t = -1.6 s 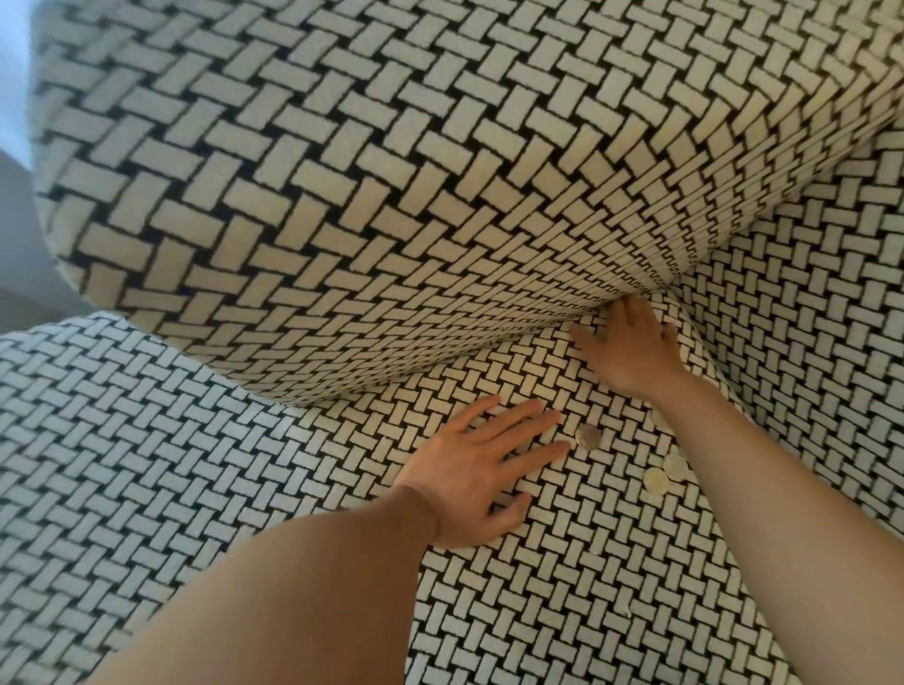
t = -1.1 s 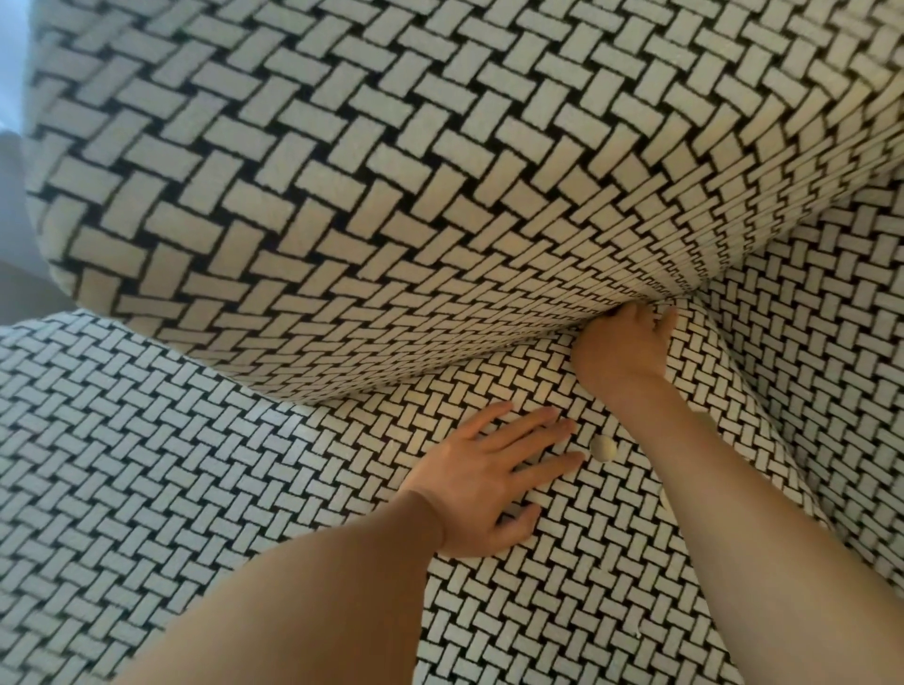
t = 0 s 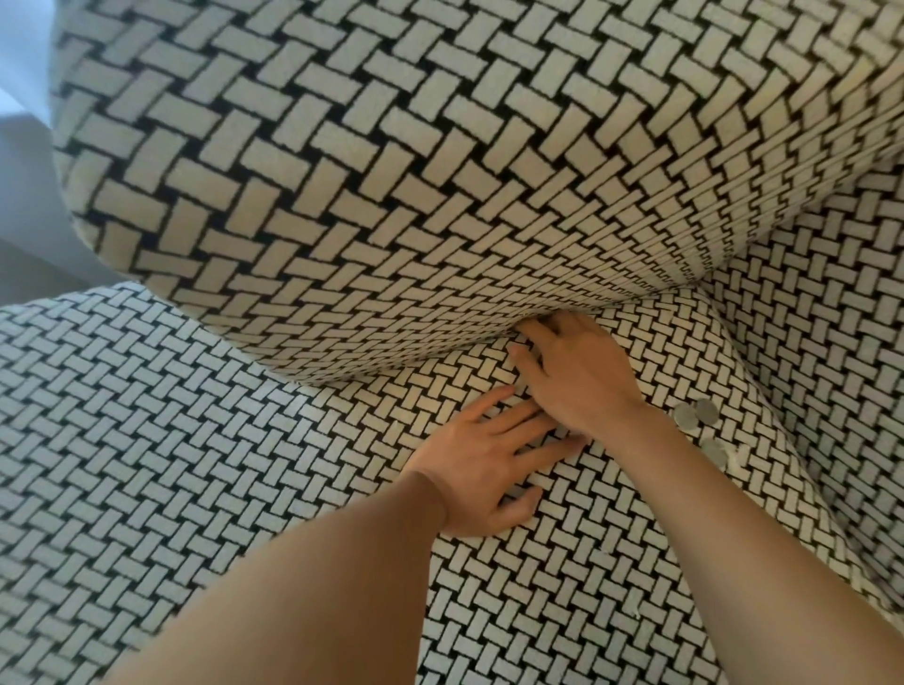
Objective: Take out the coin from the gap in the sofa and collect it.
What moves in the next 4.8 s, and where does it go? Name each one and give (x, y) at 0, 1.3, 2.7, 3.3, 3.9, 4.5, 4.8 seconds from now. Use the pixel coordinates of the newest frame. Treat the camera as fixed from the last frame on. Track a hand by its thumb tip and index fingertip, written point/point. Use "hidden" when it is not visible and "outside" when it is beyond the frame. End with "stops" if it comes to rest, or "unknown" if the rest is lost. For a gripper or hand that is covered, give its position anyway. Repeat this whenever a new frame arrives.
left hand: (539, 482)/(574, 427) (539, 483)/(569, 428) (538, 485)/(560, 436) (542, 481)/(580, 424) (543, 484)/(581, 428) (541, 485)/(576, 430) (542, 485)/(533, 452)
right hand: (514, 338)/(518, 317) (485, 342)/(494, 321) (490, 334)/(493, 329) (630, 377)/(618, 375) (560, 316)/(635, 282) (514, 323)/(542, 350) (432, 346)/(466, 374)

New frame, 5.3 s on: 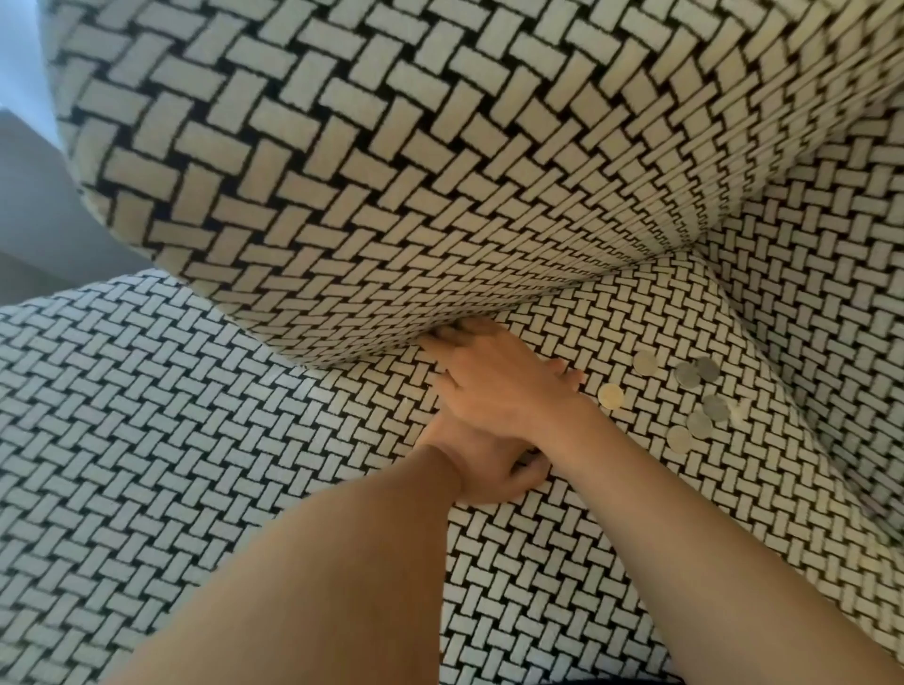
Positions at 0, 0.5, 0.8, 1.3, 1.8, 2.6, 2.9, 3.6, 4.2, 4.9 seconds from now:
silver coin: (701, 425) (701, 425) (701, 425) (696, 427) (657, 411) (657, 411) (657, 411) (657, 411) (660, 408) hidden
silver coin: (679, 439) (679, 439) (679, 439) (679, 439) (679, 439) (668, 443) (680, 449) (685, 457) hidden hidden
right hand: (431, 364)/(415, 332) (579, 360)/(553, 351) (722, 405)/(736, 377) (688, 408)/(697, 403) (720, 418)/(737, 402) (648, 454)/(664, 432) (668, 463)/(672, 435) (676, 478)/(688, 455) (651, 422)/(663, 378) (695, 393)/(705, 390)

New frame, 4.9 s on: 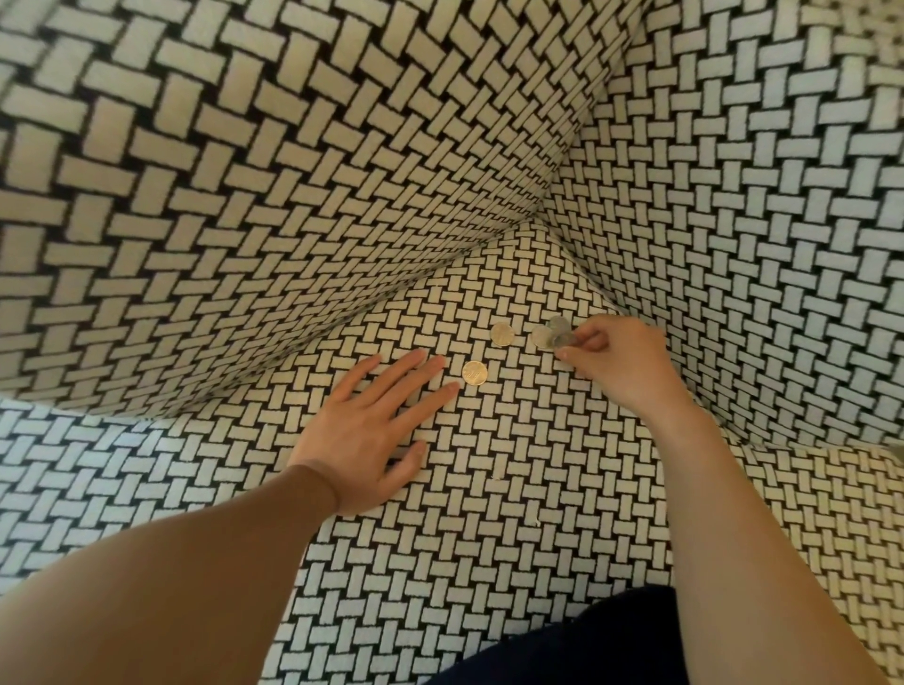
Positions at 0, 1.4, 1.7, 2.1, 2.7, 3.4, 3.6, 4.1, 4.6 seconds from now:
left hand: (421, 437)/(450, 374) (422, 436)/(449, 375) (424, 437)/(449, 375) (425, 435)/(451, 375) (483, 372)/(484, 347) (508, 348)/(498, 326) (507, 337)/(501, 332) (523, 336)/(522, 317) (587, 409)/(590, 410)
right hand: (554, 351)/(562, 346) (526, 353)/(548, 330) (529, 356)/(550, 342) (540, 373)/(554, 380) (600, 410)/(601, 421) (658, 378)/(647, 401) (657, 379)/(640, 394) (649, 375)/(632, 392) (637, 417)/(618, 434)

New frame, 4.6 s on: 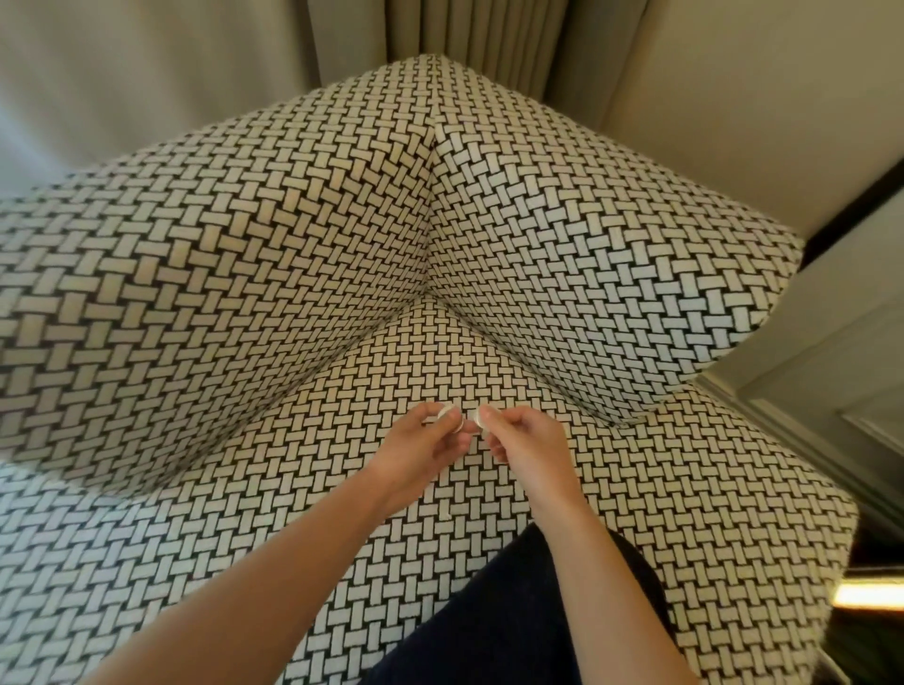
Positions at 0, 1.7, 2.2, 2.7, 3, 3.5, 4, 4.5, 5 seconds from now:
left hand: (459, 413)/(464, 414) outside unknown
right hand: (483, 406)/(479, 424) outside outside outside (897, 594)/outside (724, 314)/(730, 302) (721, 184)/(718, 164) (677, 202)/(690, 180) (678, 199)/(689, 174)

